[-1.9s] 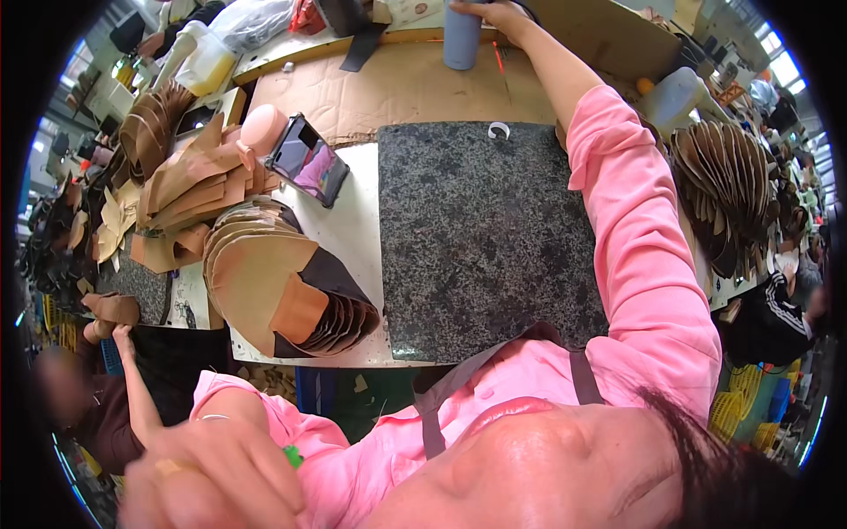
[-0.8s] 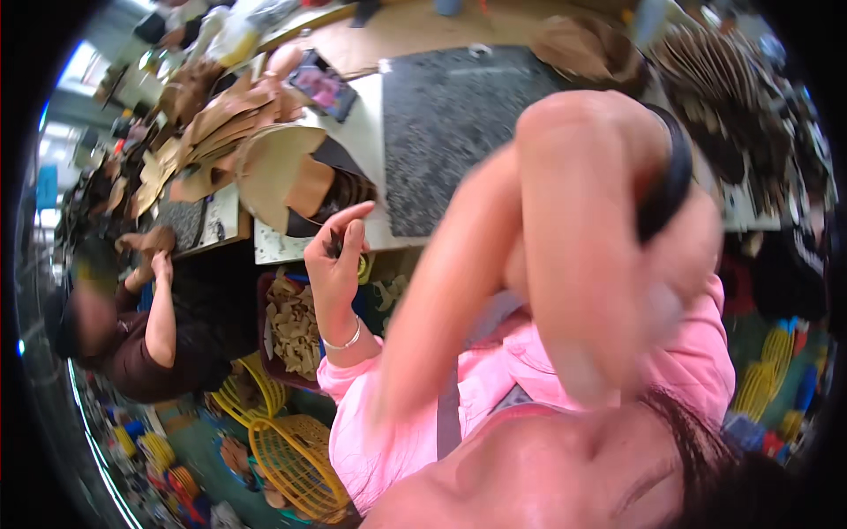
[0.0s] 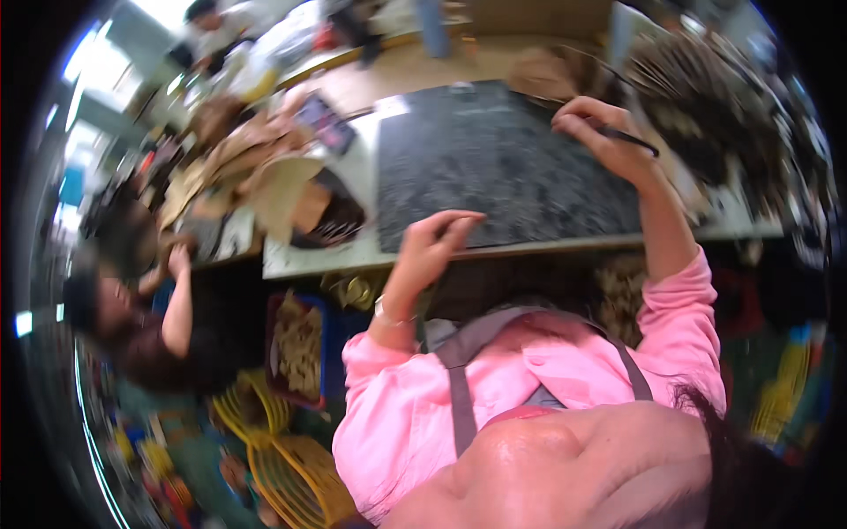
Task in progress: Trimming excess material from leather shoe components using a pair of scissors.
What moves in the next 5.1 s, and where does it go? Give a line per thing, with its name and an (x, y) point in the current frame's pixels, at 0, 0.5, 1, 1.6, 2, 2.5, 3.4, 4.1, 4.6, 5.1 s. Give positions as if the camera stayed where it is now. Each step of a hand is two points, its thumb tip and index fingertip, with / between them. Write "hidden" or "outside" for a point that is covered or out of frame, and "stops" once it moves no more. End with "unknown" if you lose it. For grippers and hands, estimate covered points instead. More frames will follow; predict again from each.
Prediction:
small thread snips with green handle: (447, 189) (491, 117) (479, 124) (460, 136) (460, 167) (459, 208) (395, 231) (476, 182) (472, 184) (470, 190)
black tape roll: (627, 139) (608, 139) (603, 149) (629, 193) (556, 186) (537, 222) (532, 234) (570, 225) (550, 222) (583, 208)
tan and black leather shoe upper: (553, 74) (561, 85) (568, 84) (518, 113) (474, 169) (441, 179) (450, 178) (480, 171) stops
left hand: (470, 222)/(478, 219) (507, 117)/(512, 120) (537, 86)/(522, 88) (469, 143)/(471, 134) (466, 185)/(473, 171) (480, 202)/(495, 190) (425, 212)/(430, 204) (494, 194)/(499, 195) (497, 199)/(499, 204) (494, 205)/(495, 201)
right hand: (567, 124)/(564, 121) (574, 118)/(562, 92) (568, 120)/(564, 109) (592, 160)/(591, 150) (511, 198)/(517, 183) (489, 198)/(465, 173) (488, 202)/(477, 181) (518, 207)/(519, 189) (512, 194)/(514, 179) (538, 187)/(543, 180)

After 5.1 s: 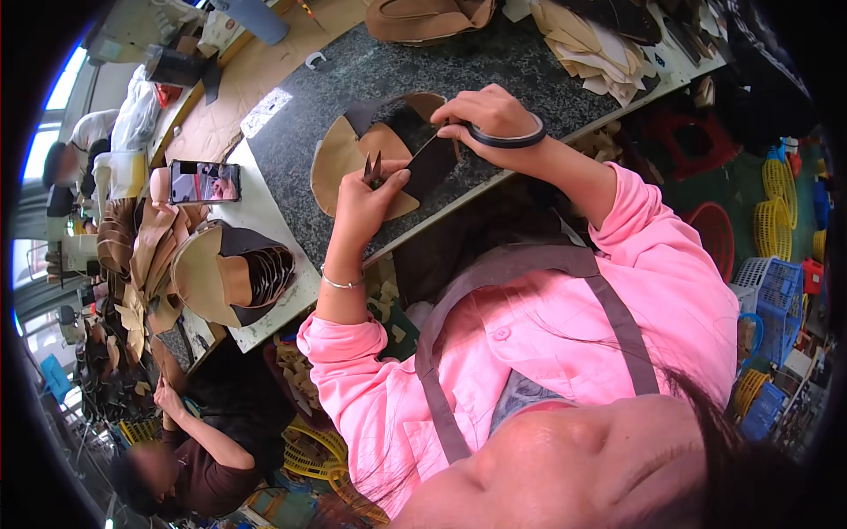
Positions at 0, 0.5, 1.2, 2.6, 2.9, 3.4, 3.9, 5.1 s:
small thread snips with green handle: (372, 173) (335, 153) (368, 176) (369, 245) (378, 246) (377, 260) (347, 218) hidden
black tape roll: (506, 132) (467, 145) (474, 146) (429, 169) (425, 172) (422, 186) (430, 170) (328, 249)
tan and black leather shoe upper: (377, 152) (354, 126) (349, 142) (343, 194) (344, 212) (345, 221) (354, 224) (228, 272)
left hand: (405, 175)/(405, 168) (354, 154)/(354, 140) (398, 171)/(390, 160) (383, 236)/(375, 224) (389, 242)/(378, 232) (388, 254)/(362, 225) (357, 239)/(348, 207) (209, 310)/(215, 315)
right hand: (443, 134)/(445, 123) (405, 156)/(415, 152) (414, 148)/(413, 140) (383, 201)/(385, 192) (386, 209)/(384, 200) (391, 217)/(388, 205) (392, 206)/(390, 197) (304, 288)/(299, 281)

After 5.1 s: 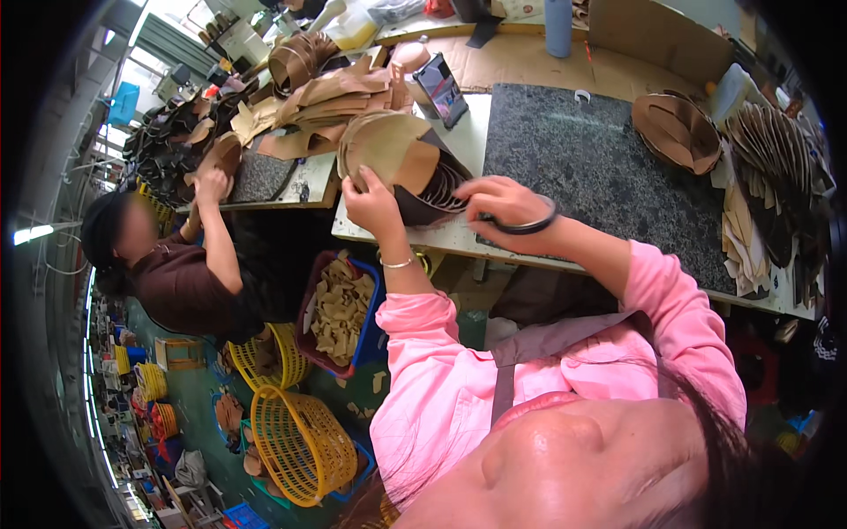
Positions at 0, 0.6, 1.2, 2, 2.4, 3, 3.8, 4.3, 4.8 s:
small thread snips with green handle: hidden hidden hidden (698, 115) (596, 153) (583, 173) (563, 201) (565, 195) (550, 206)
black tape roll: (521, 220) (464, 159) (603, 221) (740, 107) (731, 133) (697, 209) (659, 156) (651, 209) (642, 226)
stack of tan and black shoe uppers: (404, 175) (404, 167) (507, 163) (708, 81) (711, 89) stops
tan and black leather shoe upper: (675, 130) (675, 130) (675, 130) (675, 130) (675, 130) (685, 130) (546, 182) (552, 183) (548, 189)
tan and black leather shoe upper: hidden hidden hidden hidden hidden hidden (603, 158) (657, 154) (671, 154)
left hand: (361, 169)/(355, 178) (356, 184)/(372, 189) (465, 205)/(439, 184) (719, 135)/(712, 128) (623, 170)/(623, 167) (684, 127)/(679, 118) (567, 211)/(575, 197) (574, 210)/(581, 196) (558, 231)/(563, 216)
right hand: (475, 227)/(477, 219) (426, 183)/(431, 178) (549, 224)/(555, 221) (716, 89)/(721, 90) (706, 99)/(710, 97) (671, 183)/(674, 179) (626, 147)/(636, 140) (609, 213)/(613, 194) (603, 238)/(603, 220)

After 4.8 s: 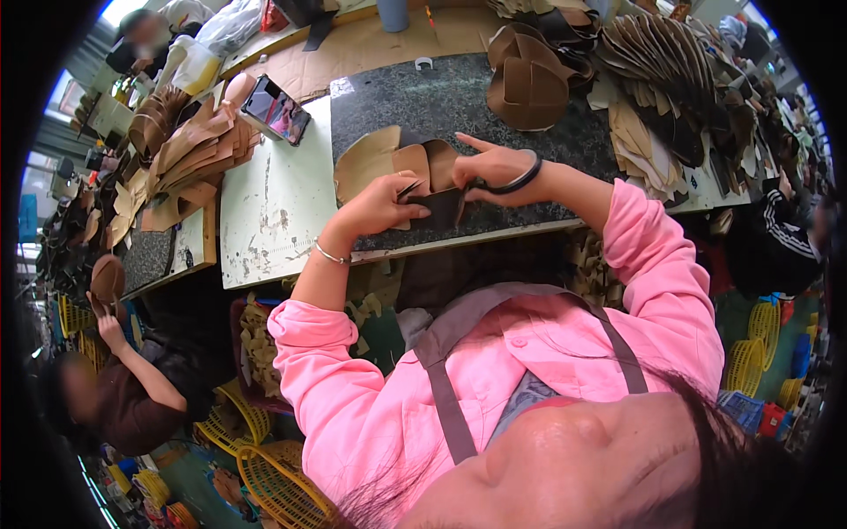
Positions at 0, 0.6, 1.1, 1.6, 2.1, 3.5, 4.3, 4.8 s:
small thread snips with green handle: (408, 190) (413, 178) (421, 188) (422, 190) (427, 175) (371, 218) (392, 251) (399, 251)
black tape roll: (511, 176) (505, 218) (518, 208) (540, 202) (513, 196) (456, 197) (455, 204) (452, 207)
tan and black leather shoe upper: (397, 175) (408, 171) (415, 174) (424, 170) (414, 143) (393, 161) (387, 196) (383, 200)
left hand: (423, 212)/(425, 195) (433, 188)/(440, 198) (443, 201)/(444, 196) (443, 199)/(445, 194) (434, 175)/(442, 164) (393, 210)/(392, 200) (402, 251)/(394, 245) (411, 254)/(397, 234)
right hand: (471, 203)/(464, 186) (449, 211)/(425, 189) (465, 192)/(460, 180) (485, 192)/(485, 181) (462, 181)/(468, 177) (405, 201)/(407, 195) (413, 219)/(416, 213) (419, 219)/(421, 211)

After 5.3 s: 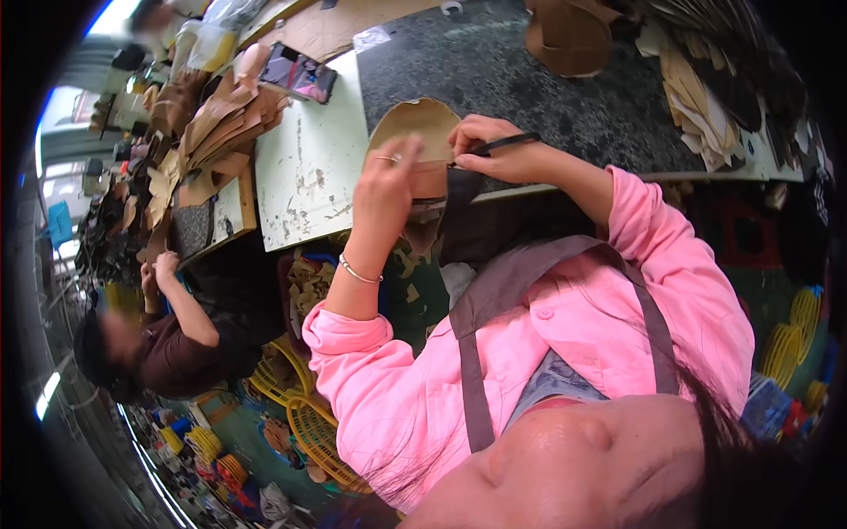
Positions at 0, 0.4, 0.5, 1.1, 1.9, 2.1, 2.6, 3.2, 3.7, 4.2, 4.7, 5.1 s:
small thread snips with green handle: hidden hidden hidden (474, 38) (433, 179) (482, 175) (485, 170) (484, 127) (465, 122) (471, 125) (448, 107) (457, 108)
black tape roll: (503, 143) (508, 140) (503, 147) (581, 7) (589, 59) (594, 114) (591, 141) (604, 139) (558, 147) (609, 122) (568, 129) (575, 129)
tan and black leather shoe upper: (421, 159) (361, 172) (289, 187) (289, 165) stops
tan and black leather shoe upper: (569, 37) (569, 37) (569, 37) (557, 32) (470, 122) (464, 132) (460, 153) (453, 114) (473, 104) (500, 94) (472, 70) (474, 73)
left hand: (411, 168)/(416, 139) (303, 177)/(304, 180) (259, 206)/(256, 212) (490, 38)/(491, 35) (496, 189)/(512, 170) (508, 176)/(510, 158) (499, 184)/(505, 161) (498, 138)/(502, 119) (492, 131)/(505, 122) (501, 137)/(502, 129) (465, 111)/(470, 100) (483, 115)/(486, 106)
right hand: (462, 163)/(466, 155) (465, 158)/(466, 152) (461, 164)/(464, 158) (528, 16)/outside (531, 50)/(540, 37) (542, 136)/(551, 111) (540, 144)/(534, 137) (549, 121)/(536, 111) (509, 128)/(498, 108) (551, 102)/(553, 92) (510, 111)/(518, 105) (519, 114)/(522, 107)

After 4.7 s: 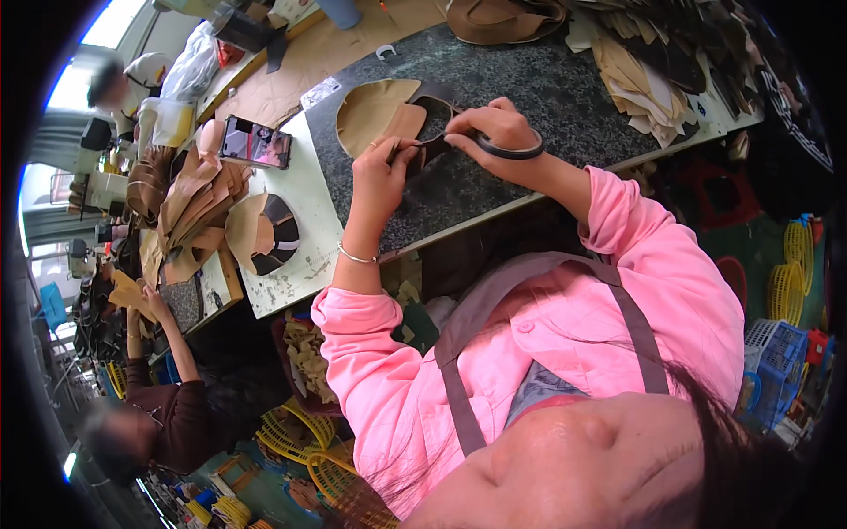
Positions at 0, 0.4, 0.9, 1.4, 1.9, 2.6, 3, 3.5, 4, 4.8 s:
small thread snips with green handle: (393, 152) (403, 151) (385, 191) (378, 202) (384, 224) (392, 253) (408, 238) (410, 252) hidden hidden
black tape roll: (510, 145) (517, 144) (476, 163) (456, 161) (458, 161) (462, 176) (457, 187) (455, 187) (457, 169) (522, 128)
tan and black leather shoe upper: (393, 122) (395, 124) (382, 130) (379, 142) (381, 157) (386, 196) (384, 202) (382, 205) (384, 203) (262, 223)
left hand: (410, 152)/(413, 141) (428, 152)/(430, 142) (401, 180)/(400, 175) (394, 191)/(389, 181) (394, 215)/(396, 205) (407, 250)/(406, 240) (420, 234)/(412, 223) (430, 247)/(408, 237) (396, 227)/(408, 194) (250, 255)/(241, 256)
right hand: (451, 143)/(457, 135) (461, 143)/(462, 136) (422, 172)/(423, 165) (404, 177)/(402, 169) (414, 185)/(416, 177) (425, 210)/(426, 196) (423, 215)/(425, 205) (425, 207)/(425, 198) (424, 201)/(426, 192) (478, 139)/(482, 135)

